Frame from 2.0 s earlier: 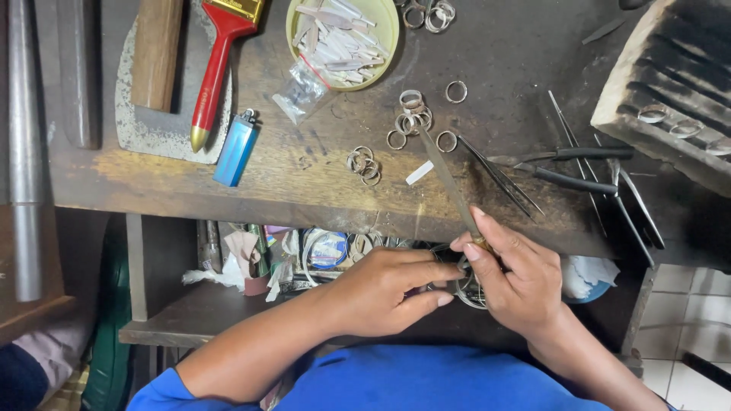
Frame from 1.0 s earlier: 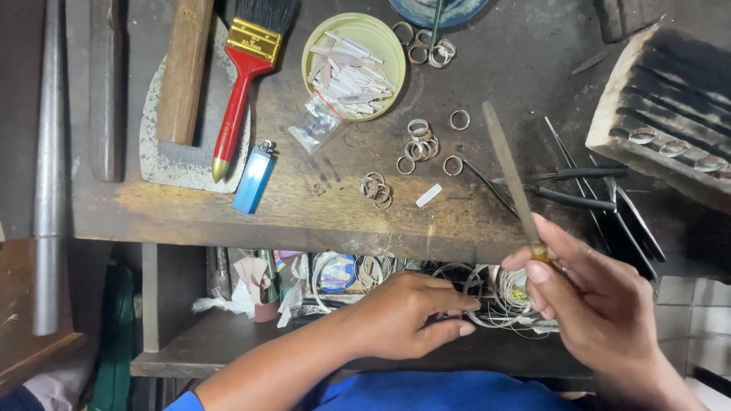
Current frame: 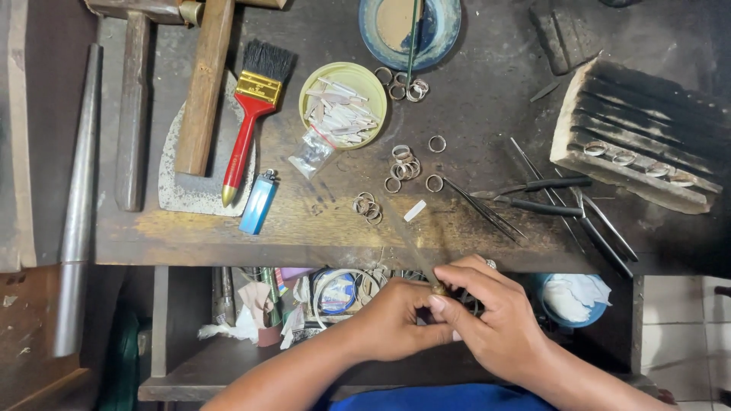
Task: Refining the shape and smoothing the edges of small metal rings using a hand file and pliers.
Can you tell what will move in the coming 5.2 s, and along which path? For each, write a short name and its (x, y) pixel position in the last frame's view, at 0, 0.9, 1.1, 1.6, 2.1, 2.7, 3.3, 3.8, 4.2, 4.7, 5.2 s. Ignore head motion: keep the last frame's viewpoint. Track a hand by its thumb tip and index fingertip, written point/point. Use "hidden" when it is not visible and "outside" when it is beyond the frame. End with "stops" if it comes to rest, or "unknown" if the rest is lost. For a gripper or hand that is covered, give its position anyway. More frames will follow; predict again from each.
metal hand file with wooden handle: (425, 265) (418, 314) (415, 321) stops
shallow blue bowl: (409, 23) (409, 23) (409, 23) (409, 23) (409, 23) (409, 23) (399, 66) (393, 46) (418, 47) hidden hidden
small silver ring: (396, 91) (396, 91) (396, 91) (396, 91) (396, 91) (404, 98) (414, 105) stops
small silver ring: (415, 92) (415, 92) (415, 92) (415, 92) (417, 98) (427, 116) stops
small silver ring: (419, 87) (419, 87) (419, 87) (419, 87) (426, 90) (429, 95) stops
left hand: (461, 330)/(438, 329) (448, 328)/(463, 323) (454, 328)/(467, 323) (452, 329)/(465, 321) (451, 329)/(464, 321) stops
right hand: (437, 298)/(435, 272) (489, 231)/(479, 209) (482, 167)/(467, 142) (447, 87)/(419, 74) (450, 88)/(412, 85) (446, 102)/(409, 95) (424, 74)/(425, 61) (413, 75)/(426, 66) (438, 67)/(455, 67) unknown

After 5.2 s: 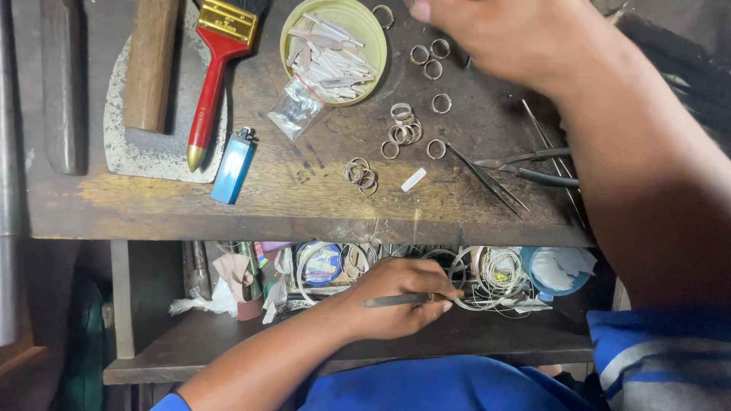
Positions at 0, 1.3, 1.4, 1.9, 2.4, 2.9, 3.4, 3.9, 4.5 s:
metal hand file with wooden handle: (412, 298) (411, 305) (411, 305) (411, 304) (411, 304) (406, 303) (418, 290) (531, 215) (505, 214)
wide silver ring: hidden (511, 140) (507, 137) (514, 137) (506, 122) (445, 78) stops
left hand: (448, 304)/(458, 294) (449, 307)/(463, 304) (448, 307)/(465, 303) (455, 307)/(466, 301) (452, 307)/(466, 301) (447, 306)/(458, 299) (460, 315)/(452, 310) (469, 323)/(431, 317) (475, 313)/(425, 317)
right hand: (432, 19)/(471, 33) (534, 145)/(523, 145) (533, 140)/(530, 150) (552, 124)/(532, 154) (513, 117)/(523, 125) (464, 66)/(503, 77) (457, 276)/(444, 251) (500, 250)/(485, 242) (512, 225)/(481, 214)

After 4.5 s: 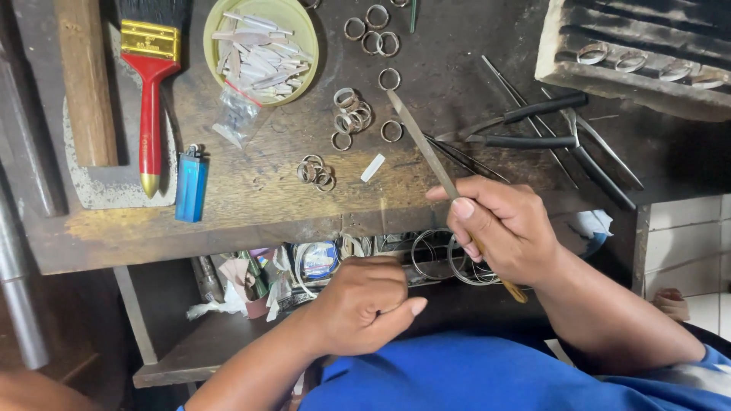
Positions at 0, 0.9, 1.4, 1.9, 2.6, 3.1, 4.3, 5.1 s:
metal hand file with wooden handle: (452, 192) (461, 186) (474, 178) (480, 181) (472, 190) (426, 217) (432, 214) (426, 220)
wide silver ring: (388, 45) (388, 45) (388, 45) (395, 45) (418, 265) (407, 241) (415, 240) (411, 247)
left hand: (429, 302)/(377, 311) (425, 307)/(443, 284) (377, 102)/(382, 87) (382, 43)/(386, 43) (412, 267)/(413, 252) (397, 255)/(395, 232) (398, 250)/(405, 253) (402, 251)/(411, 257)
right hand: (459, 204)/(430, 194) (469, 197)/(438, 191) (483, 189)/(451, 183) (488, 191)/(455, 184) (479, 197)/(446, 191) (411, 266)/(410, 226) (413, 255)/(417, 224) (412, 257)/(411, 228)

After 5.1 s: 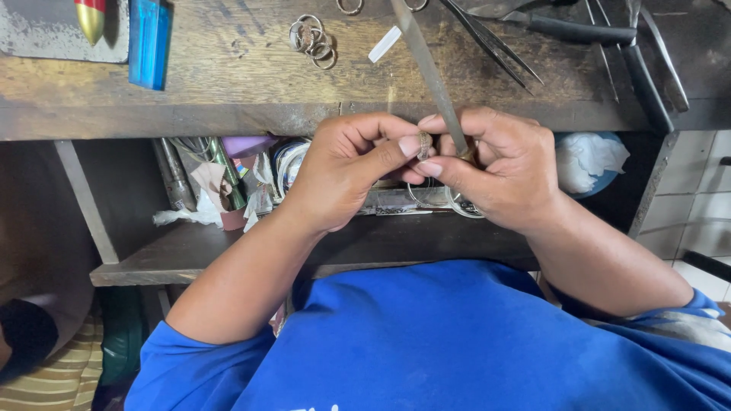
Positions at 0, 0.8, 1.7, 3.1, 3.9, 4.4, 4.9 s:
metal hand file with wooden handle: (448, 112) (459, 106) (480, 96) (506, 92) (499, 92) (498, 69) (494, 81)
wide silver ring: (424, 146) (423, 140) (428, 153) (428, 140) (419, 148) (370, 108) (376, 97)
left hand: (417, 141)/(425, 153) (408, 134)/(424, 120) (419, 138)/(427, 147) (416, 143)/(435, 119) (415, 142)/(433, 126) (364, 110)/(369, 87) (361, 109)/(370, 87)
right hand: (423, 158)/(428, 122) (432, 143)/(438, 113) (444, 129)/(451, 104) (463, 128)/(469, 102) (457, 136)/(462, 110) (505, 92)/(505, 52) (486, 83)/(492, 61)

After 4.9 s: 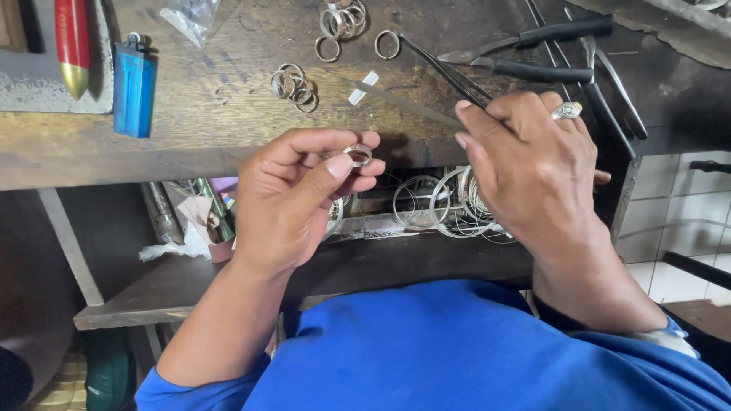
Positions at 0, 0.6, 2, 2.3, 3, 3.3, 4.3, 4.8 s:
black-handled cutting pliers: (523, 55) (515, 53) (452, 189) (450, 186) (453, 186) (460, 185) (453, 187) (461, 187)
wide silver ring: (358, 155) (347, 162) (359, 175) (359, 178) (363, 181) stops
left hand: (344, 162)/(352, 141) (335, 163)/(337, 158) (360, 195)/(353, 152) (361, 197)/(355, 156) (366, 201)/(358, 165) (362, 197)/(359, 160) (372, 205)/(357, 170) (369, 202)/(358, 162)
right hand: (462, 127)/(465, 108) (533, 89)/(518, 56) (422, 187)/(463, 210) (418, 180)/(458, 203) (439, 171)/(471, 215) (426, 174)/(467, 202) (419, 180)/(463, 203) (426, 178)/(469, 205)

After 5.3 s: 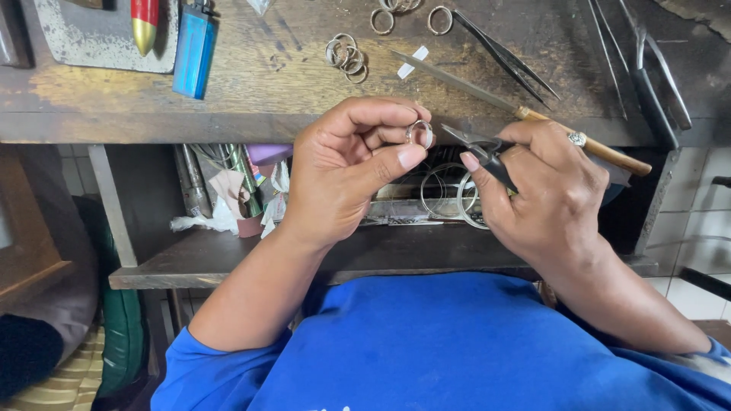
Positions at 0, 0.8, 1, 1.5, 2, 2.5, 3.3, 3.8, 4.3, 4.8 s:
black-handled cutting pliers: (498, 162) (492, 166) (502, 163) (506, 164) (513, 157) (513, 134) (485, 162) (482, 164) (511, 151) (582, 69)
wide silver ring: (419, 135) (425, 141) (423, 137) (419, 131) (436, 155) (455, 172) (420, 136) (425, 141) (425, 130) (421, 129)
left hand: (419, 156)/(409, 120) (425, 161)/(415, 129) (417, 157)/(418, 116) (413, 153)/(416, 113) (441, 167)/(439, 131) (457, 186)/(462, 149) (430, 159)/(417, 119) (434, 164)/(421, 125) (426, 151)/(420, 113) (414, 140)/(419, 105)
right hand: (468, 150)/(514, 179) (465, 151)/(506, 179) (473, 149)/(509, 176) (476, 148)/(504, 175) (462, 173)/(486, 198) (465, 175)/(470, 191) (466, 155)/(492, 168) (458, 153)/(501, 179) (488, 136)/(522, 166) (548, 71)/(579, 95)

